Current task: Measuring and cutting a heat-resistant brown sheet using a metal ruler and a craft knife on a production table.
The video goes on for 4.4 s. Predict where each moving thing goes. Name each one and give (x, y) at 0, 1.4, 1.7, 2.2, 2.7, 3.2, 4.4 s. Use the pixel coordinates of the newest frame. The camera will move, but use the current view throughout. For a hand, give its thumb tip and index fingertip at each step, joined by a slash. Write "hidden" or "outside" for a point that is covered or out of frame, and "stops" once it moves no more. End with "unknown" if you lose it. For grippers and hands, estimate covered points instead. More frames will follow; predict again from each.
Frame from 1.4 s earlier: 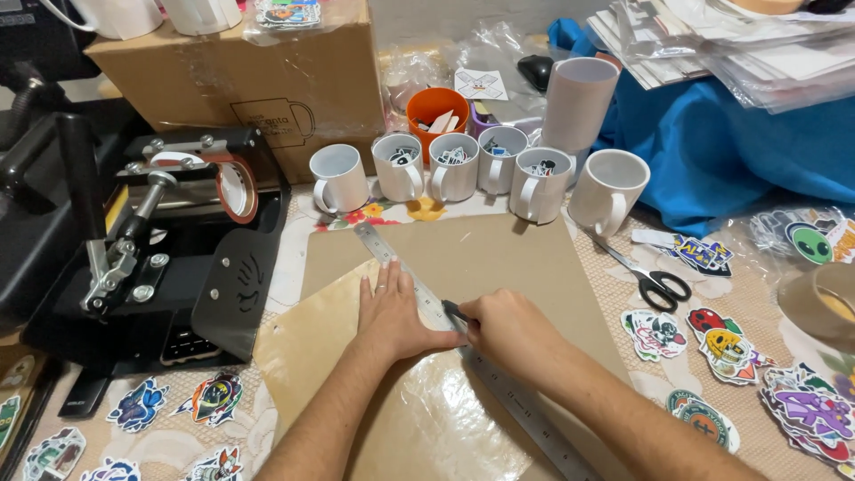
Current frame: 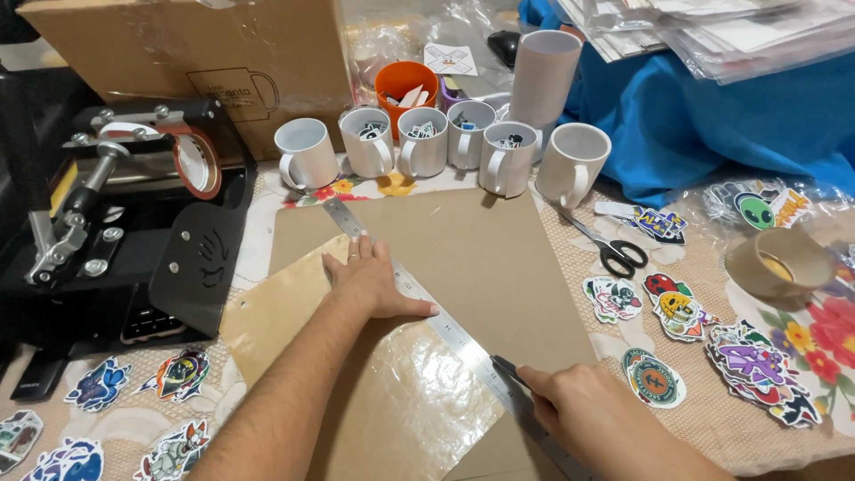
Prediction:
black craft knife with red end: (521, 381) (530, 359) (529, 345) (520, 351) (516, 360) (545, 318) (579, 40)
right hand: (550, 400)/(551, 404) (519, 389)/(537, 390) (534, 366)/(546, 378) (525, 372)/(531, 381) (527, 382)/(542, 395) (552, 346)/(551, 358) (556, 107)/(570, 130)

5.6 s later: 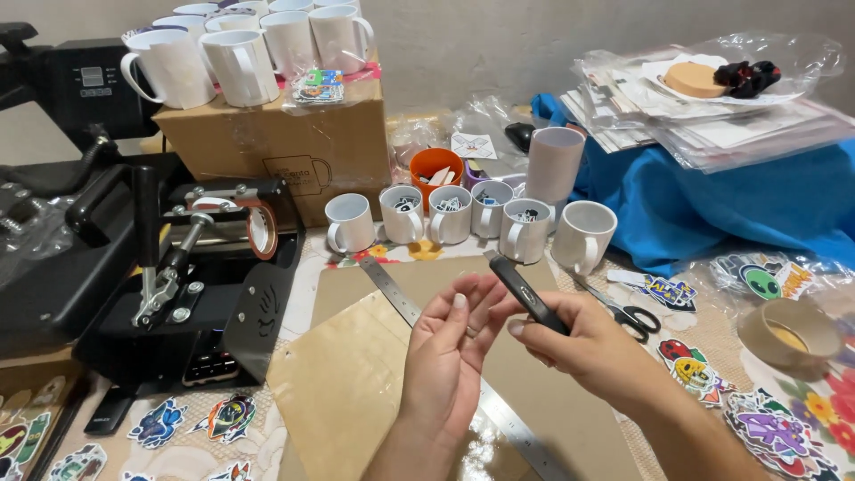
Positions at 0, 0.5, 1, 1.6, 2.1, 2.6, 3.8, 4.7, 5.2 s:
black craft knife with red end: (533, 302) (542, 328) stops
left hand: (462, 297)/(474, 279) (428, 325)/(443, 307) (499, 397)/(496, 307) (496, 449)/(502, 337) (435, 362)/(435, 281) (525, 403)/(536, 368) (502, 379)/(493, 335) (495, 403)/(514, 374) (508, 452)/(497, 367)
right hand: (509, 326)/(488, 326) (537, 333)/(545, 309) (541, 287)/(474, 272) (569, 304)/(502, 223) (557, 321)/(516, 236) (616, 292)/(563, 245) (525, 383)/(506, 367) (512, 395)/(488, 400) (726, 386)/(708, 405)

